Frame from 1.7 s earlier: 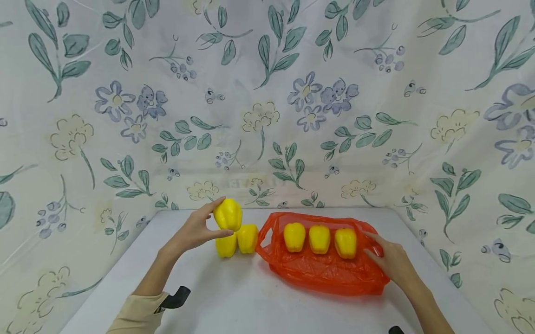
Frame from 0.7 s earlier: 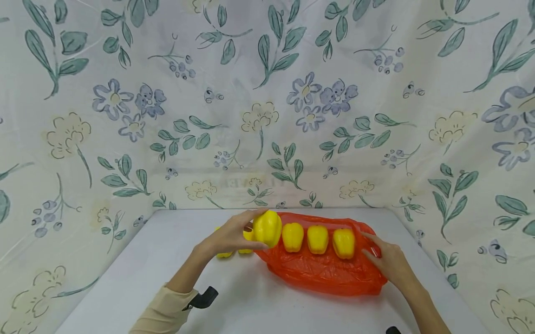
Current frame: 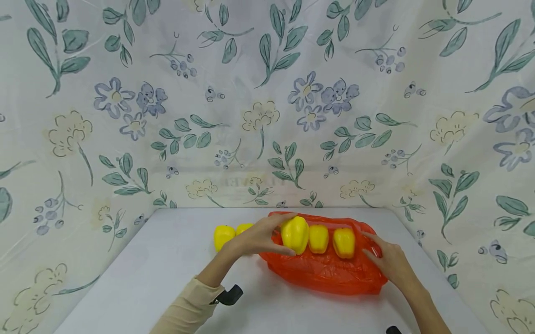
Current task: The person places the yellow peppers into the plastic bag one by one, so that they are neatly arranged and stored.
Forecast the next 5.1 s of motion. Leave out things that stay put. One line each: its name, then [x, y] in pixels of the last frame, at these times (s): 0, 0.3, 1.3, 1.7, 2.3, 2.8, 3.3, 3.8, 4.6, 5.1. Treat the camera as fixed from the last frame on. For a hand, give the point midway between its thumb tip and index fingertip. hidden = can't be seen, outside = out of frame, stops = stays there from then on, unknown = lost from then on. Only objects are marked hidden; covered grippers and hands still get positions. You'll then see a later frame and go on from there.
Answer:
yellow bell pepper: [295, 235] [300, 241] [316, 254] [319, 259] [332, 263] [339, 262] [347, 261] [349, 263] stops
left hand: [291, 234] [297, 239] [313, 252] [316, 257] [329, 262] [336, 261] [343, 259] [345, 262] [341, 265] [319, 255]

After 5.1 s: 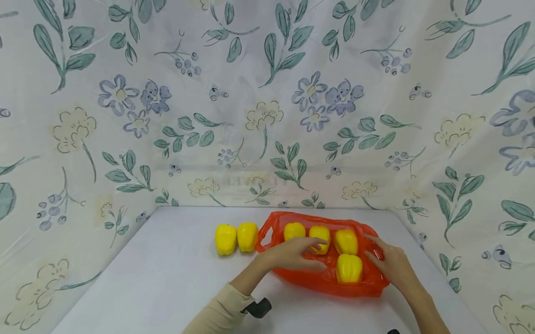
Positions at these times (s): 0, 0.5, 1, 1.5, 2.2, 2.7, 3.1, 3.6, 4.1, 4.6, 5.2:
yellow bell pepper: [226, 239] [226, 239] [226, 239] [226, 239] [226, 239] [227, 239] [227, 238] [228, 239] [222, 234] [222, 226] [235, 219]
left hand: [321, 256] [284, 236] [255, 232] [236, 230] [225, 234] [222, 237] [221, 238] [220, 239] [217, 234] [214, 225] [228, 219]

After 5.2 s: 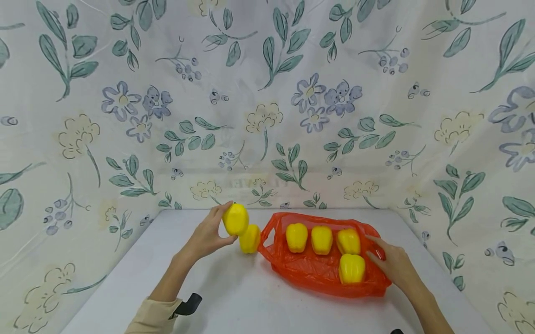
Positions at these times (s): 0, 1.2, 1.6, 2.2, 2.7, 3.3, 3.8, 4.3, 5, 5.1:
yellow bell pepper: [236, 220] [282, 235] [298, 244] [313, 255] [322, 260] [323, 263] stops
left hand: [230, 221] [278, 235] [292, 244] [308, 253] [316, 259] [317, 261] [316, 261] [296, 246] [242, 228] [239, 229]

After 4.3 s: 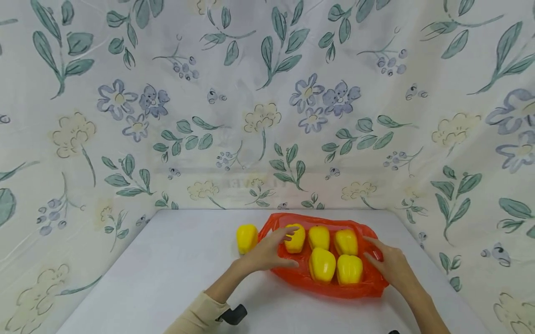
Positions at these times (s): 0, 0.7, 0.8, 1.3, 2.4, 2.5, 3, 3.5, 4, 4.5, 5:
yellow bell pepper: [247, 238] [247, 238] [247, 238] [247, 238] [247, 238] [247, 238] [247, 238] [245, 237] [245, 223] [257, 217] [271, 224]
left hand: [294, 246] [240, 228] [236, 230] [234, 236] [242, 239] [242, 239] [242, 238] [239, 237] [239, 224] [251, 218] [264, 225]

